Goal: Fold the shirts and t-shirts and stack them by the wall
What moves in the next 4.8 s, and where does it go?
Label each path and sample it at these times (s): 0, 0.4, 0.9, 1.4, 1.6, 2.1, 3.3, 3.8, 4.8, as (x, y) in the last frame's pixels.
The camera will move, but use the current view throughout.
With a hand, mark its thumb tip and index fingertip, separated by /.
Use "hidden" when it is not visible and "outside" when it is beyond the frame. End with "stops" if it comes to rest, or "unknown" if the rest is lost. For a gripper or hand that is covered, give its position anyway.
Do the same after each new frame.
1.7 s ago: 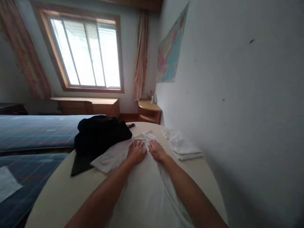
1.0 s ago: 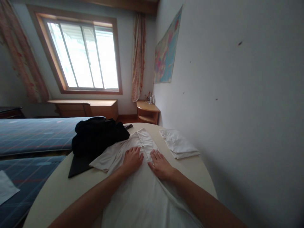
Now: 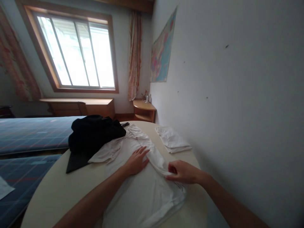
white t-shirt: (140, 176) (137, 184) (139, 185) (138, 177) (138, 178) (135, 181) (134, 180) (138, 175) (138, 175)
left hand: (147, 160)/(150, 150) (154, 171)/(159, 170) (152, 174)/(155, 174) (157, 186)/(162, 184) (160, 189)/(163, 189) (146, 165)/(148, 166) (149, 172)/(151, 171) (158, 199)/(166, 183) (169, 208)/(175, 201)
right hand: (168, 179)/(172, 175) (182, 185)/(177, 180) (175, 208)/(167, 192) (184, 199)/(178, 189) (188, 212)/(177, 190) (169, 180)/(162, 168) (169, 175)/(162, 170) (183, 201)/(181, 197) (184, 203)/(177, 202)

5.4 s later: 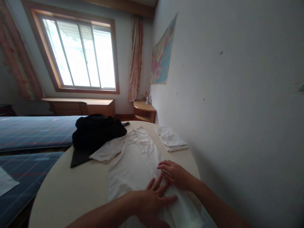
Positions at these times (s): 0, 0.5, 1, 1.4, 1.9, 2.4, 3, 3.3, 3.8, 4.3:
left hand: outside/(178, 197) (149, 182)/(152, 164) (156, 201)/(160, 179) (137, 163)/(140, 157) (104, 150)/(103, 149) (104, 145)/(103, 143) (110, 142)/(111, 138) (114, 144)/(115, 136) (114, 145)/(113, 141) (122, 149)/(121, 149)
right hand: (164, 173)/(157, 170) (150, 159)/(147, 151) (153, 155)/(154, 155) (143, 148)/(146, 142) (145, 149)/(149, 144) (122, 149)/(127, 140) (117, 146)/(121, 138) (117, 144)/(114, 141) (127, 136)/(124, 135) (133, 143)/(134, 139)

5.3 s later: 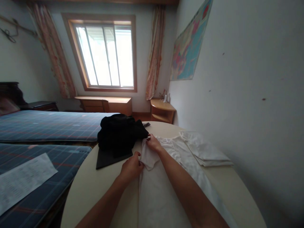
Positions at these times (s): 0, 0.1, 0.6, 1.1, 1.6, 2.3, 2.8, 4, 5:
white t-shirt: (165, 179) (165, 179) (166, 181) (168, 183) (167, 182) (175, 183) (179, 183) (166, 175) (172, 181)
left hand: (142, 165)/(141, 157) (141, 164)/(141, 158) (139, 163)/(142, 161) (142, 161)/(142, 160) (147, 163)/(147, 162) (160, 168)/(163, 167) (170, 180)/(170, 164) (148, 176)/(146, 166) (160, 189)/(154, 178)

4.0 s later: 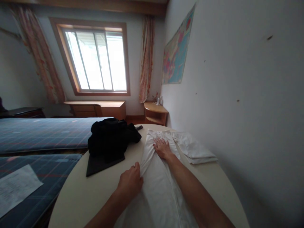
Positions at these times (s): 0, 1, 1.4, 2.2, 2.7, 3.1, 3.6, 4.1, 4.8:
white t-shirt: (158, 176) (163, 181) (157, 181) (162, 183) (163, 181) (160, 176) (163, 177) (163, 178) (164, 181)
left hand: (140, 178)/(138, 169) (151, 190)/(145, 179) (137, 171)/(137, 169) (144, 179)/(143, 173) (142, 196)/(143, 187) (141, 202)/(146, 194) (153, 213)/(155, 198) outside/(162, 207) (146, 170)/(150, 162)
right hand: (154, 145)/(155, 140) (157, 186)/(155, 166) (155, 182)/(154, 163) outside (162, 155)/(158, 153) (157, 148)/(155, 147) (160, 146)/(157, 145) (160, 148)/(156, 146) outside/(147, 216)

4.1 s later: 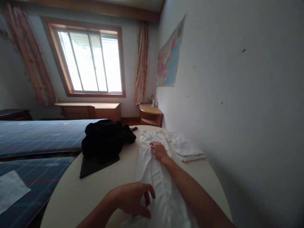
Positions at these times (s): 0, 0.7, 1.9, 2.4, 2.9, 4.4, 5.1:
white t-shirt: (156, 175) (157, 177) (161, 180) (161, 179) (161, 176) (162, 178) (156, 174)
left hand: (147, 225)/(154, 202) (140, 168)/(144, 161) (154, 181)/(156, 184) (157, 184)/(160, 188) (158, 205)/(165, 206) (154, 184)/(153, 166) (156, 185)/(151, 165)
right hand: (153, 147)/(150, 146) outside/(140, 210) outside outside (158, 156)/(154, 154) (151, 150)/(151, 147) (143, 145)/(143, 141)

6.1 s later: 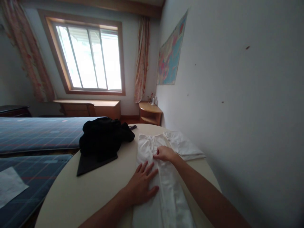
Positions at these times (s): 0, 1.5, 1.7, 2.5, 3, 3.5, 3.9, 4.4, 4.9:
white t-shirt: (159, 176) (156, 173) (156, 173) (155, 171) (154, 171) (154, 170) stops
left hand: (157, 190)/(159, 170) (155, 185)/(159, 171) (155, 181)/(158, 170) (148, 181)/(154, 171) (148, 183)/(154, 172) (148, 183)/(154, 172) (147, 181)/(150, 172) (146, 179)/(149, 171) (144, 190)/(149, 172)
right hand: (154, 156)/(158, 156) (155, 148)/(155, 145) (154, 151)/(156, 146) (156, 171)/(159, 172) (156, 169)/(158, 171) (154, 167)/(155, 169) (157, 178)/(152, 176) (155, 176)/(152, 177) (158, 200)/(154, 200)

